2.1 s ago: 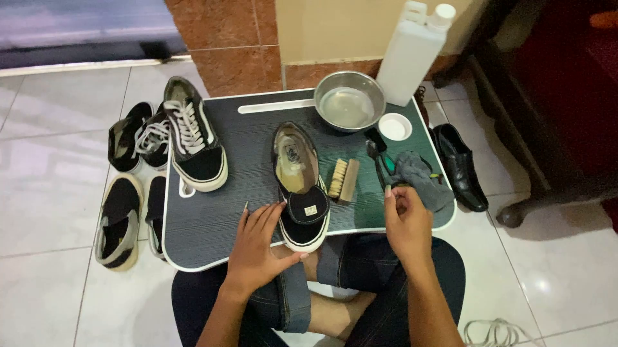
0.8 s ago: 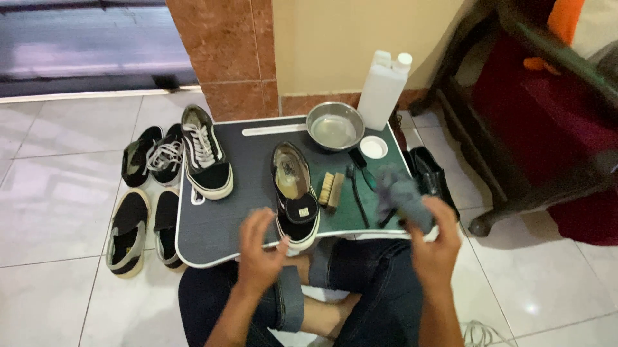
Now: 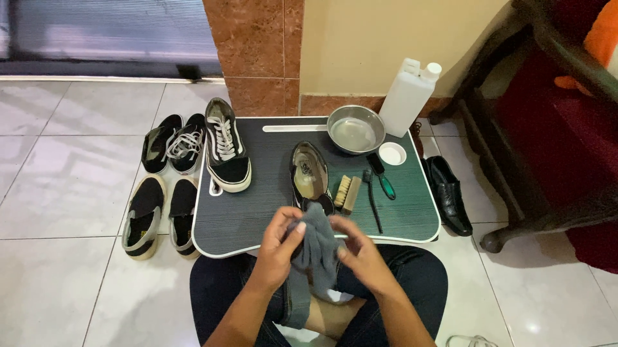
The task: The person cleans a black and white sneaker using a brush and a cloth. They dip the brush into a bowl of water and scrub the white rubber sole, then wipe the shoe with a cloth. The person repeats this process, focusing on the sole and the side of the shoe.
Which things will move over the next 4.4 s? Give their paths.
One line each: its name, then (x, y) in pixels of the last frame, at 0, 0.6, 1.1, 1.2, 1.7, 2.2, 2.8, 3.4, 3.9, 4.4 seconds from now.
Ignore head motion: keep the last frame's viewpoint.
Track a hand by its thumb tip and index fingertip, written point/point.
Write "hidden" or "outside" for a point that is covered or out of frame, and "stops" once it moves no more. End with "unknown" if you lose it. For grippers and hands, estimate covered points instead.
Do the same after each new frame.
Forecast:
black and white unlaced sneaker: (310, 180) (310, 180) (310, 180) (310, 180) (310, 180) (310, 196) (312, 196) (314, 198) stops
gray cloth: (316, 246) (318, 251) (341, 287) (341, 285) (344, 249) (303, 153) (301, 154) (309, 164) (307, 153) (305, 180)
left hand: (303, 226)/(303, 221) (274, 228)/(271, 228) (317, 252)/(322, 258) (327, 248)/(331, 253) (296, 204)/(279, 186) (293, 174)/(286, 156) stops
right hand: (340, 251)/(331, 221) (355, 255)/(359, 239) (376, 260)/(354, 261) (362, 280)/(354, 258) (350, 241)/(363, 228) (305, 168)/(305, 162) (303, 167)/(304, 167) (314, 173)/(318, 173) (305, 166)/(306, 166) (308, 188)/(313, 190)

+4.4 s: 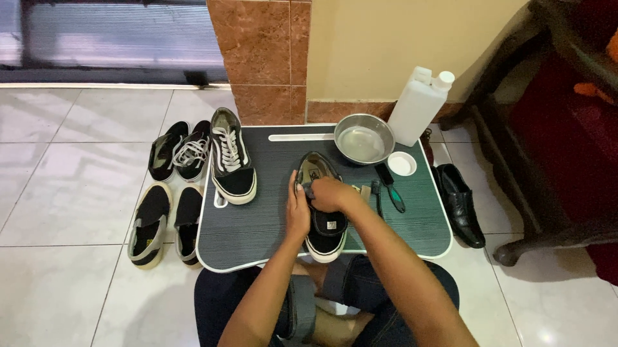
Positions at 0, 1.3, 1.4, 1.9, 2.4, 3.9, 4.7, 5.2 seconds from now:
black and white unlaced sneaker: (323, 212) (325, 213) (325, 214) (326, 206) (329, 207) (313, 220) (296, 204) (296, 200)
gray cloth: (310, 192) (328, 197) (332, 188) (429, 213) (423, 214) stops
left hand: (296, 186)/(293, 171) (297, 186)/(298, 172) (298, 186)/(298, 173) (304, 198)/(293, 175) (331, 199)/(328, 196) (286, 216)/(271, 204) (302, 221)/(274, 195) (310, 234)/(265, 202)
right hand: (313, 201)/(319, 202) (314, 193)/(324, 194) (321, 177)/(325, 181) (428, 204)/(426, 203) (418, 220)/(418, 207) (328, 271)/(344, 245) (373, 233)/(388, 220) (381, 227)/(387, 228)

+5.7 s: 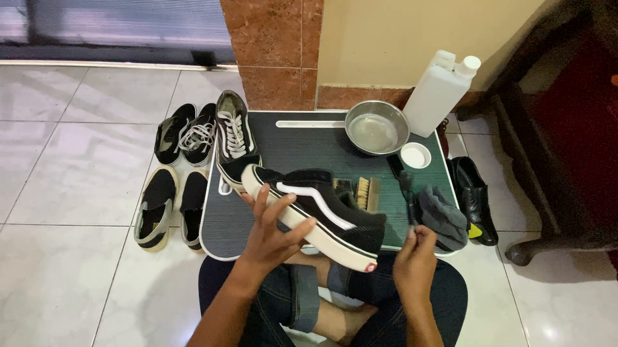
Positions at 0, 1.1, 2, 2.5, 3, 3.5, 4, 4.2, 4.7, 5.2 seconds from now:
black and white unlaced sneaker: (315, 217) (287, 206) (308, 198) (303, 201) stops
black toothbrush: (410, 202) (374, 208) (386, 134) (388, 132) (395, 131) (402, 124) (404, 127) (400, 134) (394, 130) (312, 177)
left hand: (300, 224)/(312, 226) (263, 196)/(284, 189) (291, 178)/(301, 158) (283, 177)/(302, 161) (291, 177)/(306, 159) stops
right hand: (412, 234)/(416, 230) (382, 233)/(364, 225) (401, 141)/(396, 137) (404, 141)/(402, 137) (407, 142)/(408, 139) (412, 137)/(413, 135) (413, 140)/(415, 136) (409, 145)/(409, 140) (399, 132)/(403, 139) (311, 178)/(326, 173)

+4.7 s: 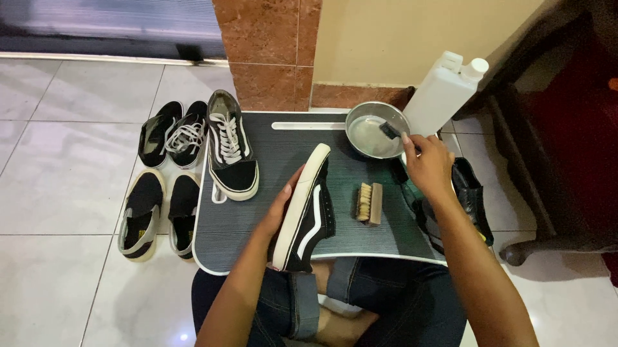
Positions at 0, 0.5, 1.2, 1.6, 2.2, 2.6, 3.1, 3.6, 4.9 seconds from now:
black toothbrush: (399, 135) (317, 189) (320, 183) (324, 170) (310, 209) (330, 165) (331, 161) (341, 152) (347, 147)
right hand: (404, 137)/(407, 144) (315, 189)/(330, 183) (312, 184)/(332, 179) (318, 172)/(339, 168) (301, 211)/(321, 201) (321, 168)/(340, 162) (323, 163)/(342, 160) (331, 151)/(350, 149) (333, 143)/(351, 148)

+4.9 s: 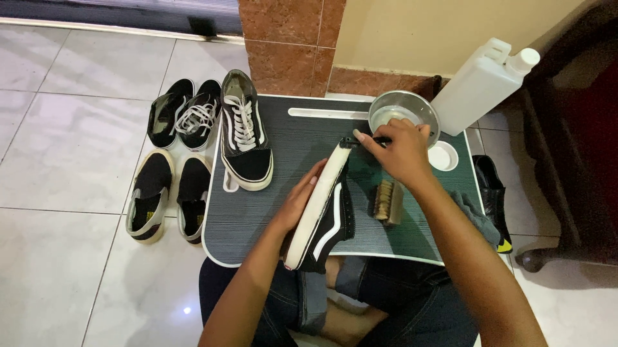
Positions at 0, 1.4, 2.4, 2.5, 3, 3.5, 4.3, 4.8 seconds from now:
black toothbrush: (373, 142) (367, 139) (367, 152) (356, 165) (369, 148) (373, 136) (353, 165) (358, 156)
right hand: (358, 137)/(376, 143) (355, 139)/(373, 143) (351, 148)/(367, 157) (343, 163)/(361, 168) (350, 147)/(367, 148) (360, 136)/(377, 138) (338, 166)/(359, 162) (347, 157)/(368, 152)

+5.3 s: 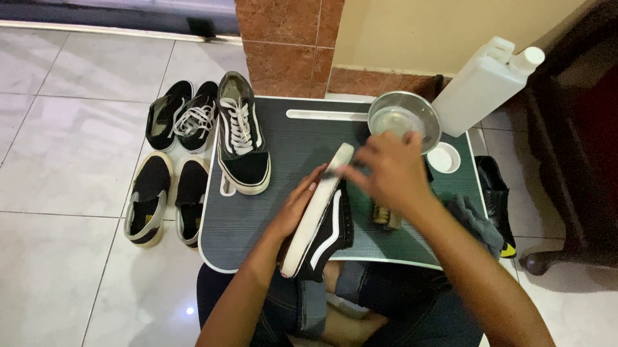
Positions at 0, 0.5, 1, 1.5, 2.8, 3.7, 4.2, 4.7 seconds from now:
black toothbrush: (352, 168) (326, 216) (373, 148) (335, 199) (375, 146) (367, 151) (342, 182) (325, 225)
right hand: (339, 167)/(361, 165) (318, 218)/(335, 212) (355, 146)/(373, 152) (322, 200)/(343, 197) (361, 138)/(377, 149) (352, 153)/(373, 151) (335, 180)/(354, 179) (320, 226)/(339, 222)

